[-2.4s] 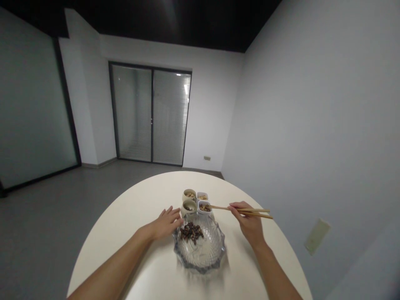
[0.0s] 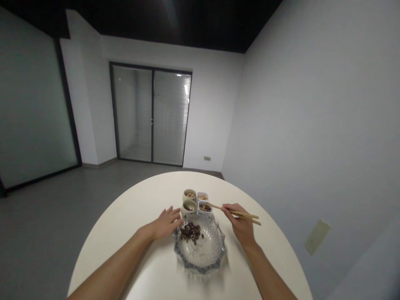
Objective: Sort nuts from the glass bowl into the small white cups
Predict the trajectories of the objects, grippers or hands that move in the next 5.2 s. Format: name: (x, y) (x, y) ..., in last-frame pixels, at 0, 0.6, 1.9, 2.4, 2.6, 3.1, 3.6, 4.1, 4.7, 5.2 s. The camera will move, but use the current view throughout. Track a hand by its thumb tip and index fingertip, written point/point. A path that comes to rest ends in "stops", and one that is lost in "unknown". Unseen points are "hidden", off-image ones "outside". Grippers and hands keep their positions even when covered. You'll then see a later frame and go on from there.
pair of wooden chopsticks: (233, 212) (228, 217) (224, 215) (223, 217) (217, 220) (214, 222) (219, 220) (226, 212) (224, 217) (226, 220)
right hand: (223, 208)/(222, 208) (218, 215)/(219, 217) (213, 211)/(212, 211) (212, 214)/(213, 216) (207, 219)/(209, 220) (206, 220)/(206, 221) (209, 216)/(211, 218) (216, 208)/(215, 209) (215, 212)/(214, 214) (216, 217)/(216, 217)

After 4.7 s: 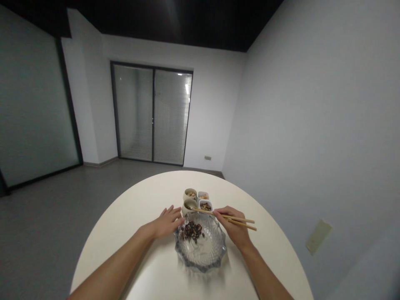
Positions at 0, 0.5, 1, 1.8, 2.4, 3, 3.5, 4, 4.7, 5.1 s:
pair of wooden chopsticks: (224, 217) (227, 220) (227, 219) (236, 212) (233, 216) (230, 219) (232, 217) (241, 212) (240, 212) (231, 216)
right hand: (215, 211)/(214, 213) (217, 217)/(216, 217) (217, 216)/(217, 216) (226, 206)/(226, 204) (224, 212)/(224, 213) (220, 217)/(219, 218) (222, 214)/(221, 215) (229, 206)/(228, 207) (227, 206)/(227, 207) (221, 211)/(221, 211)

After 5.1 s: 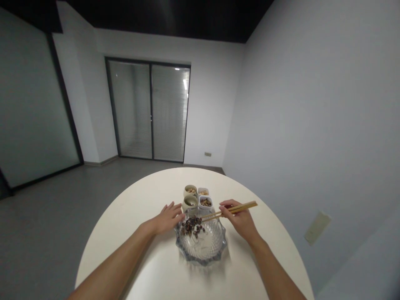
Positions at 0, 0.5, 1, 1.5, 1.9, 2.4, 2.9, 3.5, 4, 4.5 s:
pair of wooden chopsticks: (229, 212) (228, 211) (228, 211) (227, 211) (227, 212) (228, 212) (227, 209) (223, 213) (218, 216) (224, 212)
right hand: (220, 207)/(220, 207) (220, 205)/(220, 205) (220, 205)/(219, 206) (218, 207)/(219, 207) (218, 208)/(218, 208) (218, 209)/(218, 208) (217, 205)/(217, 206) (215, 210)/(216, 212) (211, 213)/(212, 214) (216, 209)/(216, 208)

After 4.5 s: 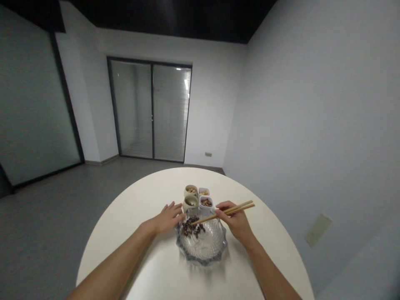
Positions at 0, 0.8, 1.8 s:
pair of wooden chopsticks: (223, 213) (232, 210) (225, 212)
right hand: (215, 209)/(216, 209) (223, 204)/(224, 204) (217, 209)/(218, 210)

